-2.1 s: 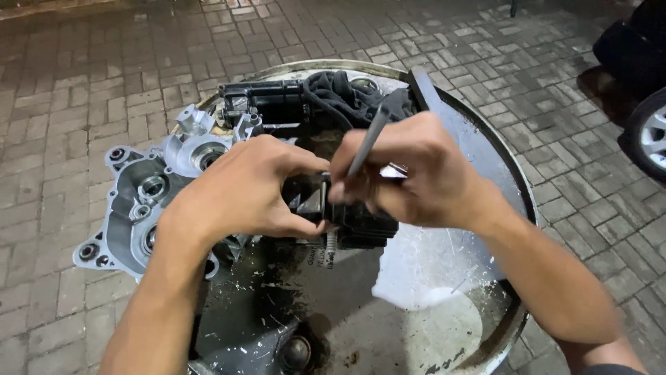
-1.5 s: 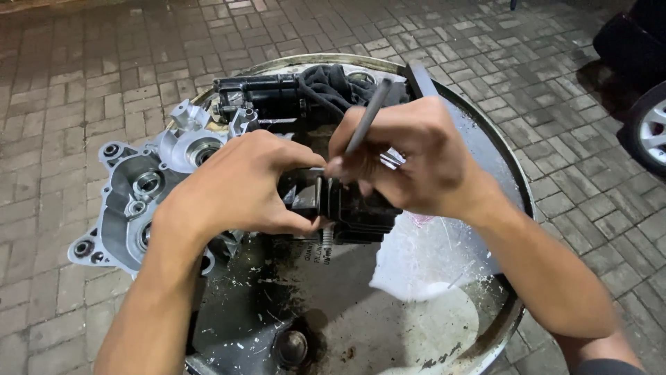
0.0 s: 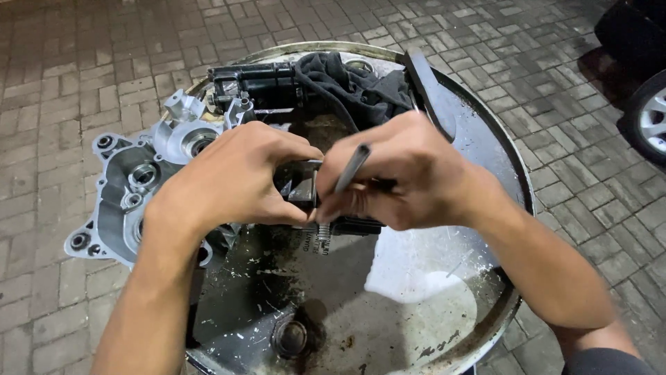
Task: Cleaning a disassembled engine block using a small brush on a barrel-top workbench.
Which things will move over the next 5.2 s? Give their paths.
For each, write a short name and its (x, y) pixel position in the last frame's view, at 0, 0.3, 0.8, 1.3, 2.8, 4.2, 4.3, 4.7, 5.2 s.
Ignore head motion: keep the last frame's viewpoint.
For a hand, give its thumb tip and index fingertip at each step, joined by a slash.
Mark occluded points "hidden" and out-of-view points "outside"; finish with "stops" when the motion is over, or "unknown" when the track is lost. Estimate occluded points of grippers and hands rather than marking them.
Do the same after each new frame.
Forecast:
small grey-handled brush: (343, 179) (347, 170) (353, 141) (433, 70) (349, 143) (352, 141) (356, 125) (352, 161) (356, 154)
left hand: (317, 225)/(320, 183) (315, 229)/(326, 182) (318, 223)/(315, 185) (315, 229)/(316, 175) (318, 226)/(307, 187) (315, 225)/(308, 188) (318, 229)/(326, 169) (316, 231)/(321, 178) (317, 225)/(317, 187)
right hand: (313, 217)/(324, 202) (315, 189)/(326, 192) (315, 173)/(328, 169) (381, 87)/(372, 104) (316, 169)/(328, 168) (320, 171)/(330, 175) (322, 157)/(332, 161) (314, 193)/(334, 195) (328, 172)/(331, 185)

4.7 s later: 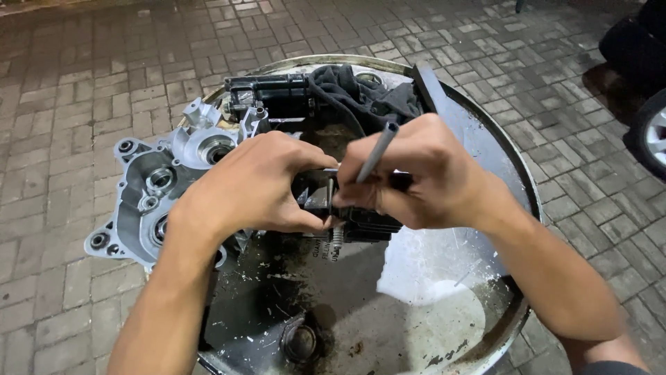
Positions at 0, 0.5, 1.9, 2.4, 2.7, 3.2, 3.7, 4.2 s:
small grey-handled brush: (367, 168) (371, 161) (375, 137) (366, 151) (370, 142) (373, 162) (374, 154) (369, 150)
left hand: (329, 235)/(334, 185) (329, 230)/(330, 193) (332, 232)/(347, 181) (329, 227)/(336, 190) (333, 231)/(339, 187) (334, 227)/(337, 194) (334, 232)/(333, 197) (328, 229)/(331, 190)
right hand: (330, 197)/(350, 200) (344, 178)/(346, 190) (336, 167)/(348, 170) (342, 175)/(347, 185) (334, 177)/(344, 178) (358, 174)/(348, 187) (351, 170)/(352, 194) (333, 170)/(338, 182)

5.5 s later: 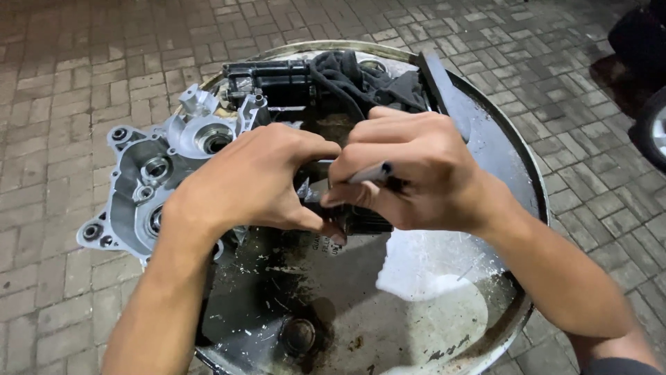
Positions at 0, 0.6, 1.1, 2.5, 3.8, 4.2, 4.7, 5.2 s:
small grey-handled brush: (359, 179) (359, 189) (378, 194) (389, 153) (390, 168) (393, 144) stops
left hand: (338, 241)/(315, 188) (338, 235)/(342, 172) (346, 232)/(316, 182) (342, 231)/(340, 179) (330, 222)/(337, 181) (342, 232)/(346, 177) (338, 228)/(341, 177) (350, 230)/(341, 180)
right hand: (318, 192)/(337, 189) (316, 211)/(330, 201) (320, 220)/(339, 202) (323, 170)/(337, 172) (334, 179)/(335, 196) (332, 164)/(337, 171) (337, 162)/(342, 170) (337, 162)/(345, 164)

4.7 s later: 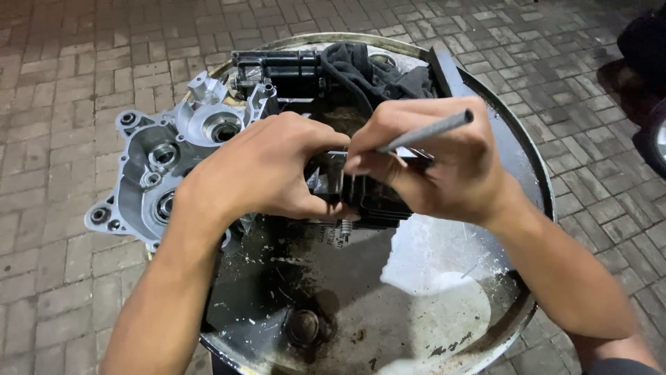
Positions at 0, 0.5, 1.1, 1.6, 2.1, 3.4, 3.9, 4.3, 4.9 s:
small grey-handled brush: (408, 138) (407, 139) (392, 127) (398, 146) (394, 151) (408, 152) (427, 136) (412, 133) (411, 152)
black finned cylinder head: (354, 193) (353, 187) (346, 176) (344, 171) (338, 168) (326, 159) stops
left hand: (346, 220)/(350, 170) (358, 222)/(350, 173) (376, 183)/(321, 156) (331, 145)/(305, 146) (341, 155)/(335, 73) (327, 79)/(310, 111) (356, 79)/(338, 104) (349, 75)/(316, 100) (344, 79)/(319, 123)
right hand: (349, 152)/(354, 161) (349, 153)/(357, 155) (341, 138)/(358, 137) (347, 136)/(380, 149) (337, 147)/(366, 161) (352, 160)/(390, 165) (376, 155)/(391, 150) (362, 153)/(382, 147) (367, 165)/(378, 168)

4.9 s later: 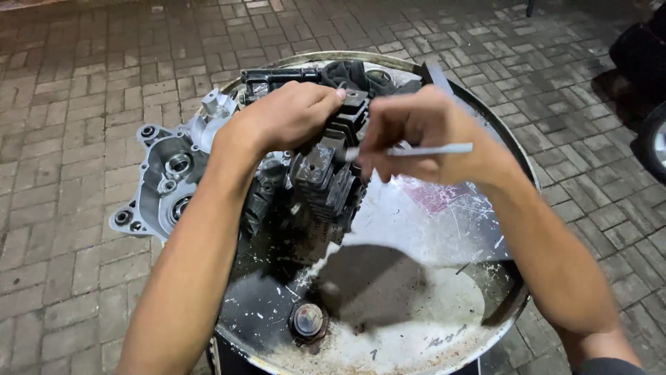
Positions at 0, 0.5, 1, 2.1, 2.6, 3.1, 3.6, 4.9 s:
small grey-handled brush: (402, 152) (413, 140) (417, 144) (405, 177) (405, 176) (408, 148) (410, 161) (405, 167)
left hand: (344, 91)/(322, 130) (342, 93)/(316, 131) (338, 96)/(317, 131) (333, 99)/(305, 118) (333, 98)/(304, 119) stops
right hand: (364, 164)/(374, 166) (366, 150)/(393, 149) (373, 150)/(398, 156) (355, 193)/(376, 190) (356, 183)/(376, 186) (361, 152)/(391, 151) (359, 173)/(383, 169) (359, 185)/(368, 175)

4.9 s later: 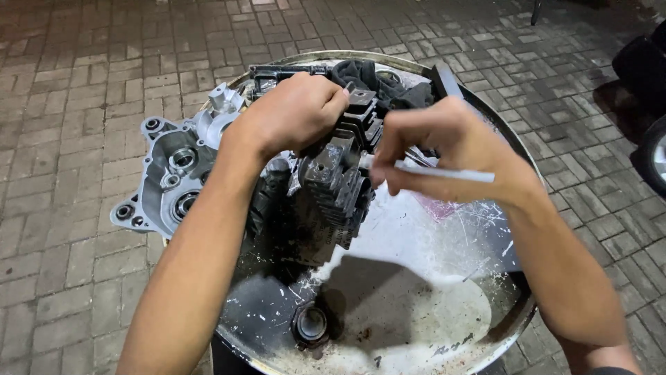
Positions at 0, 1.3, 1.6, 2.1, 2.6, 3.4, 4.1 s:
small grey-handled brush: (423, 170) (420, 178) (422, 170) (410, 175) (406, 171) (412, 172) (400, 156)
left hand: (341, 98)/(313, 120) (343, 98)/(313, 118) (345, 97)/(317, 121) (347, 99)/(317, 125) (353, 95)/(318, 122) (359, 96)/(305, 118) (352, 93)/(298, 116)
right hand: (373, 187)/(383, 176) (367, 193)/(383, 191) (369, 186)/(383, 182) (356, 188)/(373, 185) (356, 184)/(368, 178) (363, 189)/(373, 183) (351, 166)/(372, 159)

